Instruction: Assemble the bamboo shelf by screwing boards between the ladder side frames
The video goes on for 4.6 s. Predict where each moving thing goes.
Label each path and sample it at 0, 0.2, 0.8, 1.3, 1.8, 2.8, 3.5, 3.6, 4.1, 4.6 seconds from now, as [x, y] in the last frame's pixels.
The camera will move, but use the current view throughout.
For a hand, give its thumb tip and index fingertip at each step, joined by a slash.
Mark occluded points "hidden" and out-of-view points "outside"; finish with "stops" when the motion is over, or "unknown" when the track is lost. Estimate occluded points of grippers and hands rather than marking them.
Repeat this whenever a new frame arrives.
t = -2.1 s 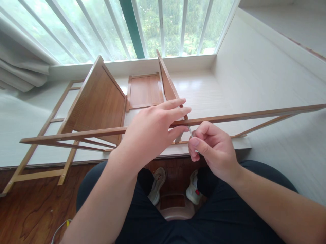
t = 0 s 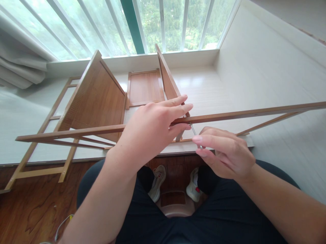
silver hex key: [195, 135] [195, 136] [194, 140] [193, 139] [192, 136] [193, 132] [193, 132] [193, 132] [187, 142] [187, 137]
right hand: [197, 151]/[189, 145] [199, 152]/[192, 154] [193, 155]/[205, 156] [194, 157]/[204, 157] [190, 160]/[185, 155] [203, 152]/[188, 144] [204, 147]/[190, 151] [204, 147]/[189, 149] [195, 170]/[184, 171] [190, 155]/[187, 161]

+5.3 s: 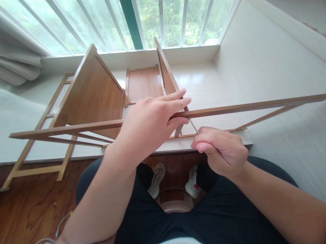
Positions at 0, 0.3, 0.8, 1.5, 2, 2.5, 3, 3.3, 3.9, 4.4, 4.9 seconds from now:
right hand: [197, 147]/[193, 151] [193, 148]/[190, 153] [188, 154]/[184, 149] [192, 152]/[191, 145] [192, 145]/[184, 143] [196, 142]/[188, 136] [194, 140]/[187, 140] [193, 143]/[191, 140] [192, 144]/[194, 141] [192, 142]/[196, 147] [192, 144]/[198, 151]

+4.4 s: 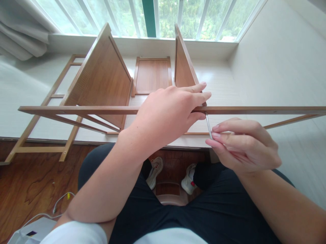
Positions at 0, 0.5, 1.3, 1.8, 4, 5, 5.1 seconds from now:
silver hex key: [209, 128] [209, 128] [208, 134] [210, 131] [207, 121] stops
left hand: [199, 115]/[209, 105] [199, 115]/[211, 103] [201, 113]/[215, 100] [197, 113]/[210, 103] [198, 113]/[213, 103] [197, 112]/[215, 103] [195, 112]/[211, 104]
right hand: [206, 138]/[212, 142] [204, 140]/[212, 147] [200, 146]/[207, 151] [205, 145]/[207, 142] [209, 143]/[205, 137] [204, 146]/[200, 142] [202, 146]/[199, 142]

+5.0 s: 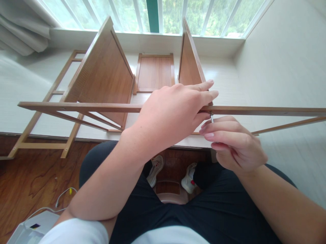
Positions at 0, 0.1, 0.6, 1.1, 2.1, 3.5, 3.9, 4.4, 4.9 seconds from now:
silver hex key: [212, 121] [212, 121] [212, 118] [213, 119] [214, 119] [215, 132] [218, 132] [214, 120] [217, 120]
left hand: [203, 111]/[221, 102] [200, 111]/[218, 104] [202, 112]/[216, 105] [200, 111]/[216, 103] [202, 113]/[217, 103] [200, 111]/[216, 101] [202, 111]/[219, 100] [200, 112]/[212, 104] [204, 114]/[213, 104]
right hand: [209, 147]/[206, 143] [207, 147]/[205, 143] [208, 143]/[208, 135] [211, 146]/[206, 143] [209, 144]/[206, 145] [207, 143]/[213, 144] [210, 141]/[219, 149] [206, 145]/[211, 144] [216, 141]/[216, 130]

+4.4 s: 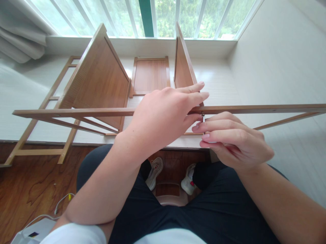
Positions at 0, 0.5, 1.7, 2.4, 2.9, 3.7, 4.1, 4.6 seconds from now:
right hand: [198, 145]/[201, 145] [208, 141]/[204, 131] [205, 142]/[202, 140] [205, 141]/[203, 137] [201, 143]/[201, 144] [201, 142]/[204, 144] [201, 142]/[204, 144] [202, 142]/[204, 141]

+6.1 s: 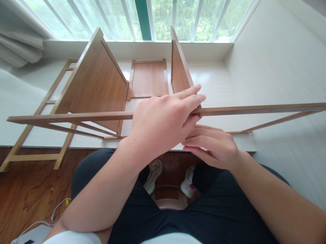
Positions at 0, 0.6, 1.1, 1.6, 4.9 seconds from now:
bamboo ladder side frame with attached boards: [207, 111] [210, 113] [209, 114] [203, 111] [183, 106]
right hand: [187, 150]/[183, 150] [175, 155]/[174, 156] [183, 144]/[178, 145] [189, 143]/[188, 146] [173, 146]/[176, 152]

